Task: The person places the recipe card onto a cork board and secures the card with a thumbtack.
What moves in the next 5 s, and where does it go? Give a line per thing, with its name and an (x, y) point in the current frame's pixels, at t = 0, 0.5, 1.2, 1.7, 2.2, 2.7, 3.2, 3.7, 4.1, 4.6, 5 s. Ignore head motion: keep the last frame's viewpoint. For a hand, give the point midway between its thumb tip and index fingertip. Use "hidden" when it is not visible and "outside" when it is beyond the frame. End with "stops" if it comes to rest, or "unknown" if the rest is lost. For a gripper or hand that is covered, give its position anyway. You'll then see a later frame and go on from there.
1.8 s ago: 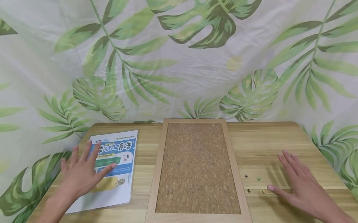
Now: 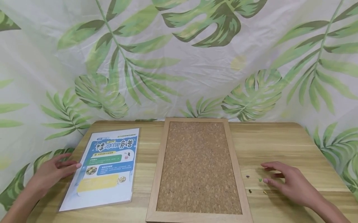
laminated recipe card: (106, 166) (107, 165) (109, 165) (107, 165) (106, 163) (105, 159) (109, 157) (122, 153) (138, 155) (159, 157) (171, 158)
left hand: (70, 157) (74, 158) (77, 160) (75, 156) (76, 153) (71, 149) (75, 145) (89, 141) (105, 141) (129, 142) (140, 144)
right hand: (254, 171) (251, 176) (250, 178) (252, 177) (251, 173) (250, 172) (249, 172) (249, 170) (248, 167) (240, 164) (238, 162)

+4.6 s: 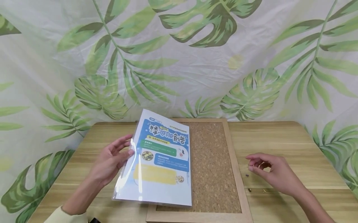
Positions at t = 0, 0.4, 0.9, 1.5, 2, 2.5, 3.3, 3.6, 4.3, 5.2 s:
laminated recipe card: (159, 157) (171, 158) (181, 160) (191, 161) (196, 163) stops
left hand: (129, 143) (140, 144) (150, 147) (159, 151) (162, 155) stops
right hand: (239, 163) (237, 161) (233, 158) (221, 152) (214, 149) (203, 141) (187, 135) (185, 133) (174, 131) (170, 128)

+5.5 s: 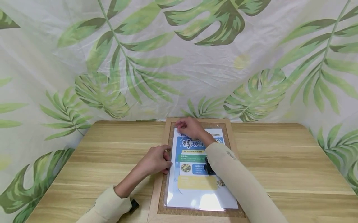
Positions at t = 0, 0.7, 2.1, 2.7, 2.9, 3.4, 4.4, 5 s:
right hand: (170, 127) (169, 126) (168, 125) (170, 126) (172, 127) (180, 133) (201, 149) (214, 155)

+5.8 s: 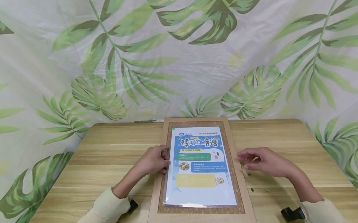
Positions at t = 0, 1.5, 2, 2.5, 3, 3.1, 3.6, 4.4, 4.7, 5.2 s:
right hand: (232, 161) (239, 178) (239, 178) (236, 166) (225, 149) (223, 148) (217, 141) (212, 132) (212, 128) (210, 126)

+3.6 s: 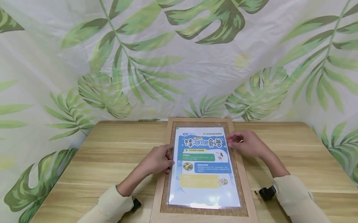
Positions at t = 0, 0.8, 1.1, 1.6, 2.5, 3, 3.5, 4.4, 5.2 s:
right hand: (221, 142) (216, 132) (216, 129) (214, 126) stops

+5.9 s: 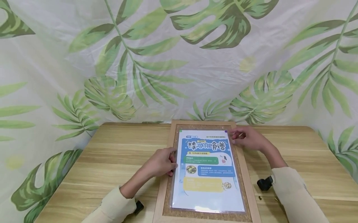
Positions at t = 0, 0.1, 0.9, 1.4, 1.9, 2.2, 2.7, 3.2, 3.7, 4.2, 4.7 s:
black thumbtack: (260, 198) (260, 198) (260, 198) (260, 198) (260, 198) (260, 198) (260, 197) (260, 196) (259, 195) (260, 194) (251, 184)
right hand: (223, 137) (225, 140) (230, 158) (240, 171) (244, 182) (245, 186) (247, 193) (248, 195) (248, 194) (250, 191) (240, 182)

